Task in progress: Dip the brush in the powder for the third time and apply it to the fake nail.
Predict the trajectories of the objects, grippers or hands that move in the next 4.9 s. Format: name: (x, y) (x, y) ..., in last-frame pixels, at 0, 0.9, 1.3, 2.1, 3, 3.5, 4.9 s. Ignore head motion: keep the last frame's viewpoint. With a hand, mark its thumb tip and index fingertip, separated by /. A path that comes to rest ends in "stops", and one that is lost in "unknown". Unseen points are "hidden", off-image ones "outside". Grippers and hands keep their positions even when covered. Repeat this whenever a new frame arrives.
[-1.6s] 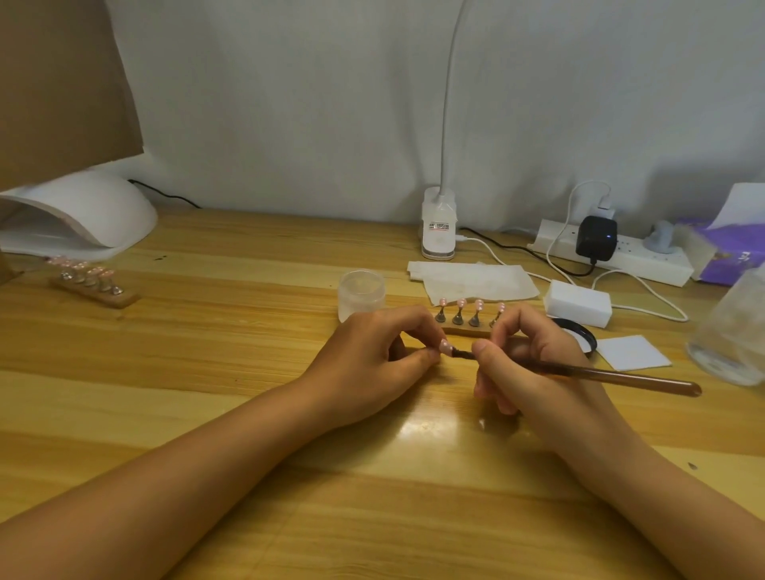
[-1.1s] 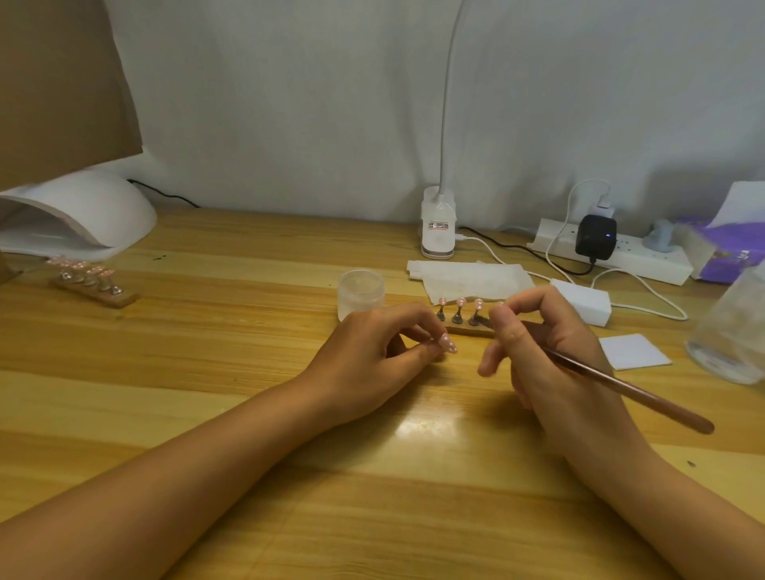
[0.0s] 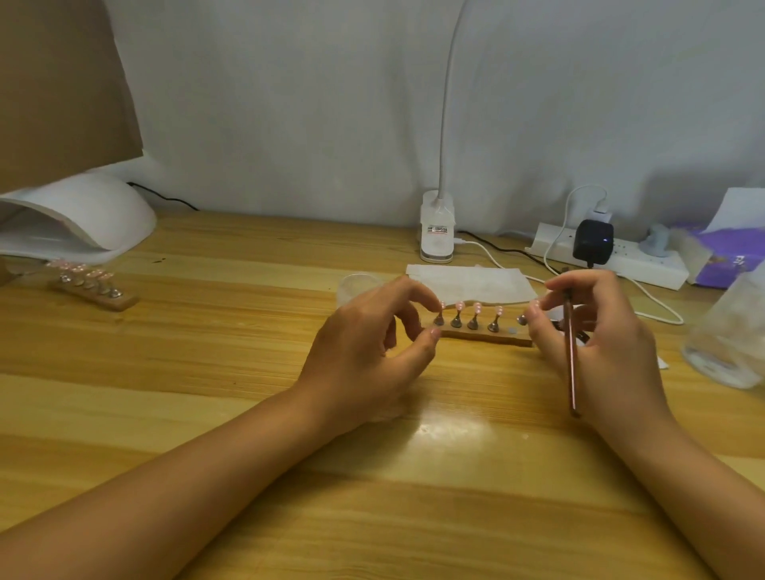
rose-gold nail brush: (571, 353) (553, 342) (564, 372) (507, 363) (562, 288) (556, 287) (530, 329)
small frosted powder jar: (357, 289) (375, 301) (428, 333) (421, 357) (540, 303) (495, 302) (495, 302)
black jar lid: (582, 337) (555, 330) (560, 345) (428, 319) (546, 272) (499, 276) (499, 276)
wooden fake nail stand: (480, 332) (480, 332) (480, 332) hidden (462, 336) (431, 321) outside
pink fake nail on metal peg: (525, 317) (514, 321) hidden hidden (493, 316) (461, 300) hidden
left hand: (438, 327)/(439, 307) (402, 313)/(353, 260) (457, 362)/(423, 284) (453, 382)/(429, 291) (441, 340)/(433, 325) (425, 323)/(405, 316) outside
right hand: (524, 311)/(545, 283) (526, 331)/(568, 296) (522, 361)/(575, 296) (425, 337)/(442, 287) (512, 289)/(539, 249) (526, 261)/(530, 242) outside

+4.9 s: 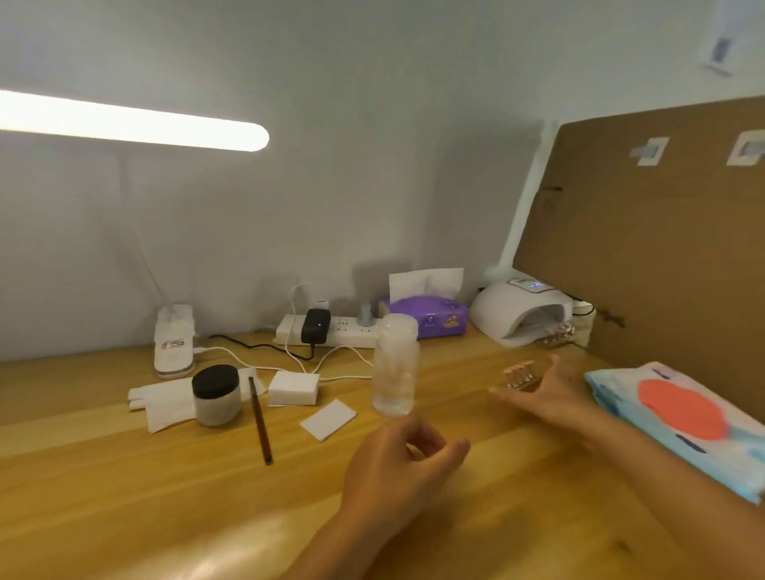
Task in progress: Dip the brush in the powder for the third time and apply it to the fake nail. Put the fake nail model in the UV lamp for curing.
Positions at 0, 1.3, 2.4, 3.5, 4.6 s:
wooden fake nail stand: (522, 379) (535, 334) stops
left hand: (471, 431)/(447, 448) (506, 409)/(485, 413) (501, 401)/(481, 402) (497, 398)/(480, 397) (498, 399)/(480, 407)
right hand: (484, 391)/(546, 350) (519, 337)/(531, 358) (541, 338)/(547, 335) (539, 333)/(546, 333) (539, 340)/(549, 341)

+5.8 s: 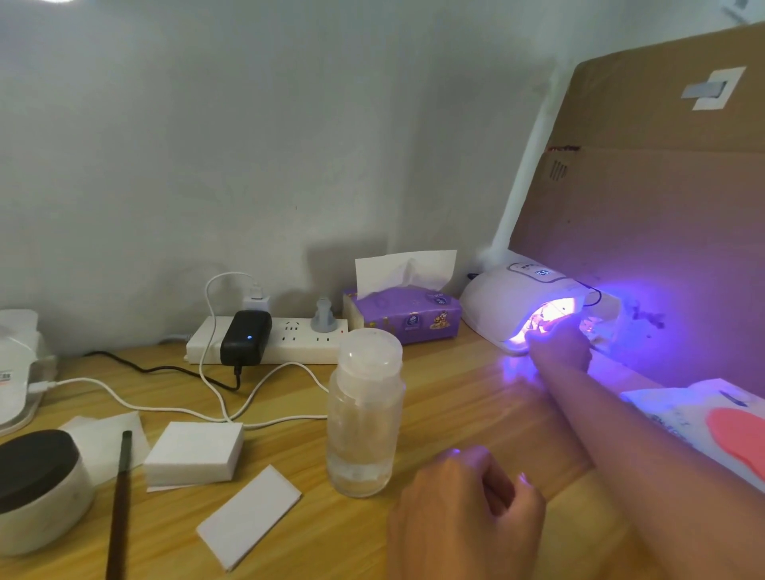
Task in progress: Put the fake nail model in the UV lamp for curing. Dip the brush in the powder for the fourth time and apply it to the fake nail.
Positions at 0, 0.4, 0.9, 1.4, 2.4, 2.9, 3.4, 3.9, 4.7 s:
rose-gold nail brush: (121, 512) (121, 512) (121, 512) (121, 512) (110, 542) (76, 492) (138, 396) (53, 488) outside
small frosted powder jar: (41, 512) (41, 512) (41, 512) (41, 512) (41, 512) (41, 512) (41, 512) (34, 496) outside
black jar lid: (30, 468) (30, 468) (30, 468) (30, 468) (30, 468) (30, 468) (30, 468) (33, 459) outside
right hand: (538, 336)/(555, 332) (566, 305)/(569, 296) (511, 287)/(527, 271) (516, 279)/(545, 267) outside/(119, 560) (60, 545)/(88, 568) (124, 477)/(96, 430) outside unknown

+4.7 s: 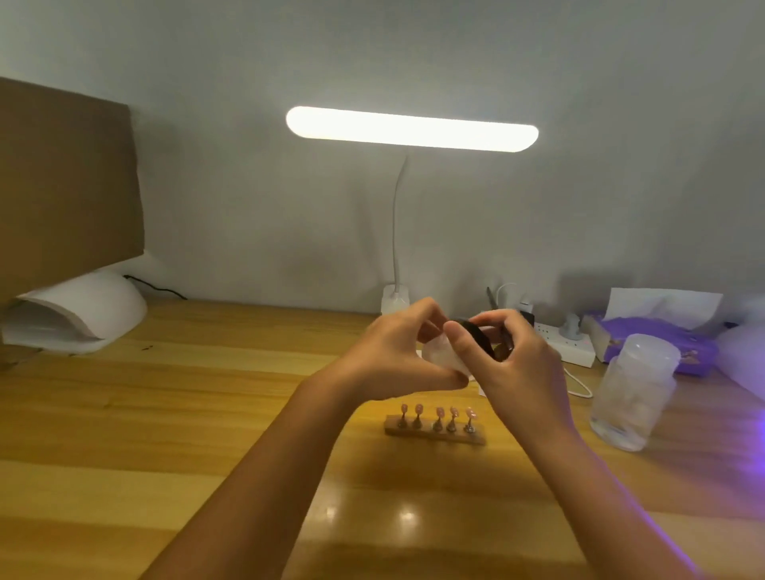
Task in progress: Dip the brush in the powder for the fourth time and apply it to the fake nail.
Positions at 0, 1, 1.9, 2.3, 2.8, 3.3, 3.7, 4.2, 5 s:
rose-gold nail brush: (497, 321) (526, 327) (449, 355) (495, 318) (469, 409) (471, 402) (469, 397) (499, 402) (498, 410)
small frosted powder jar: (445, 353) (401, 369) (409, 367) (384, 358) (360, 360) stops
black jar lid: (475, 338) (507, 409) stops
left hand: (469, 376)/(454, 330) (415, 388)/(398, 351) (417, 388)/(405, 345) (400, 366)/(374, 341) (381, 373)/(340, 345) (407, 416)/(405, 409) (408, 411)/(399, 408) (406, 419)/(409, 417) (408, 439)/(407, 432)
right hand: (454, 334)/(469, 319) (487, 364)/(495, 331) (442, 356)/(437, 349) (484, 313)/(477, 312) (446, 392)/(439, 392) (455, 384)/(434, 389) (440, 366)/(425, 384) (459, 372)/(439, 391) (430, 378)/(434, 387)

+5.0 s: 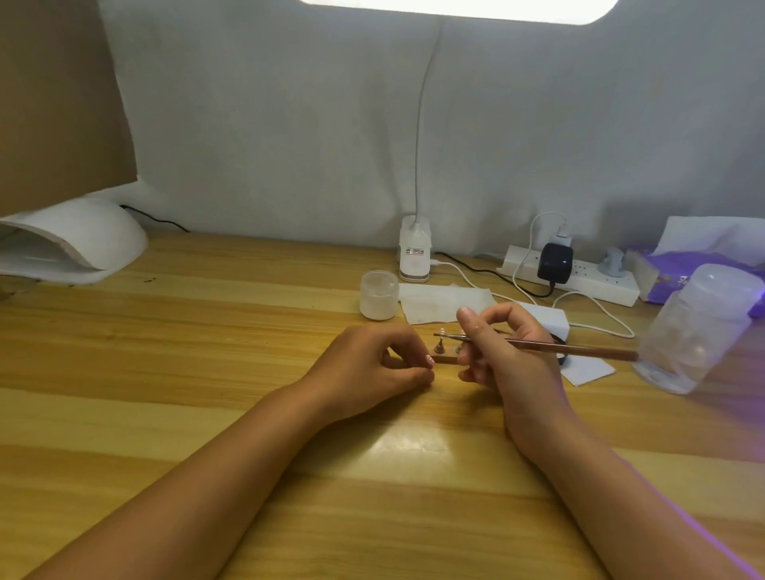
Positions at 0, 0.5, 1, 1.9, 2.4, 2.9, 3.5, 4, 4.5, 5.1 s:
rose-gold nail brush: (538, 347) (528, 349) (531, 349) (553, 349) (559, 364) (546, 363) (546, 365) (548, 365) (546, 366) (540, 370)
pink fake nail on metal peg: (428, 360) (428, 360) (427, 360) (431, 365) (441, 369) (435, 366) (435, 366) (436, 366) (437, 368) (433, 371)
right hand: (461, 311)/(465, 321) (449, 331)/(457, 346) (449, 336)/(460, 349) (473, 311)/(474, 336) (476, 330)/(485, 342) (470, 328)/(480, 341) (466, 341)/(481, 358) (469, 341)/(486, 357) (470, 339)/(483, 356) (462, 344)/(477, 360)

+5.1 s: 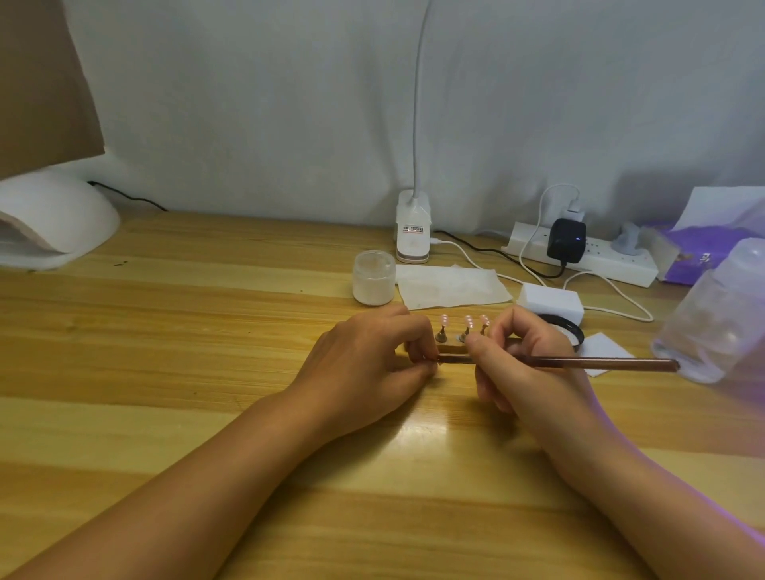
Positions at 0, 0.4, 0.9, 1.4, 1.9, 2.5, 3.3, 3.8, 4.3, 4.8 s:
rose-gold nail brush: (558, 362) (556, 363) (562, 364) (561, 368) (569, 368) (548, 375) (568, 366) (566, 369) (587, 368) (604, 367)
pink fake nail on metal peg: (434, 362) (433, 360) (438, 356) (440, 356) (439, 355) (435, 356) (441, 357) (440, 357) (429, 335) (426, 326)
left hand: (436, 368)/(434, 362) (434, 367)/(435, 361) (440, 367)/(442, 359) (441, 364)/(449, 357) (441, 362)/(449, 359) (439, 363)/(440, 355) (439, 366)/(440, 359) (439, 366)/(438, 360) (426, 344)/(435, 339) (426, 326)/(436, 325)
right hand: (468, 332)/(485, 351) (465, 333)/(483, 353) (472, 335)/(488, 352) (461, 337)/(477, 346) (464, 340)/(482, 341) (451, 341)/(468, 341) (466, 344)/(481, 340) (464, 340)/(477, 339) (486, 320)/(493, 319) (512, 312)/(508, 313)

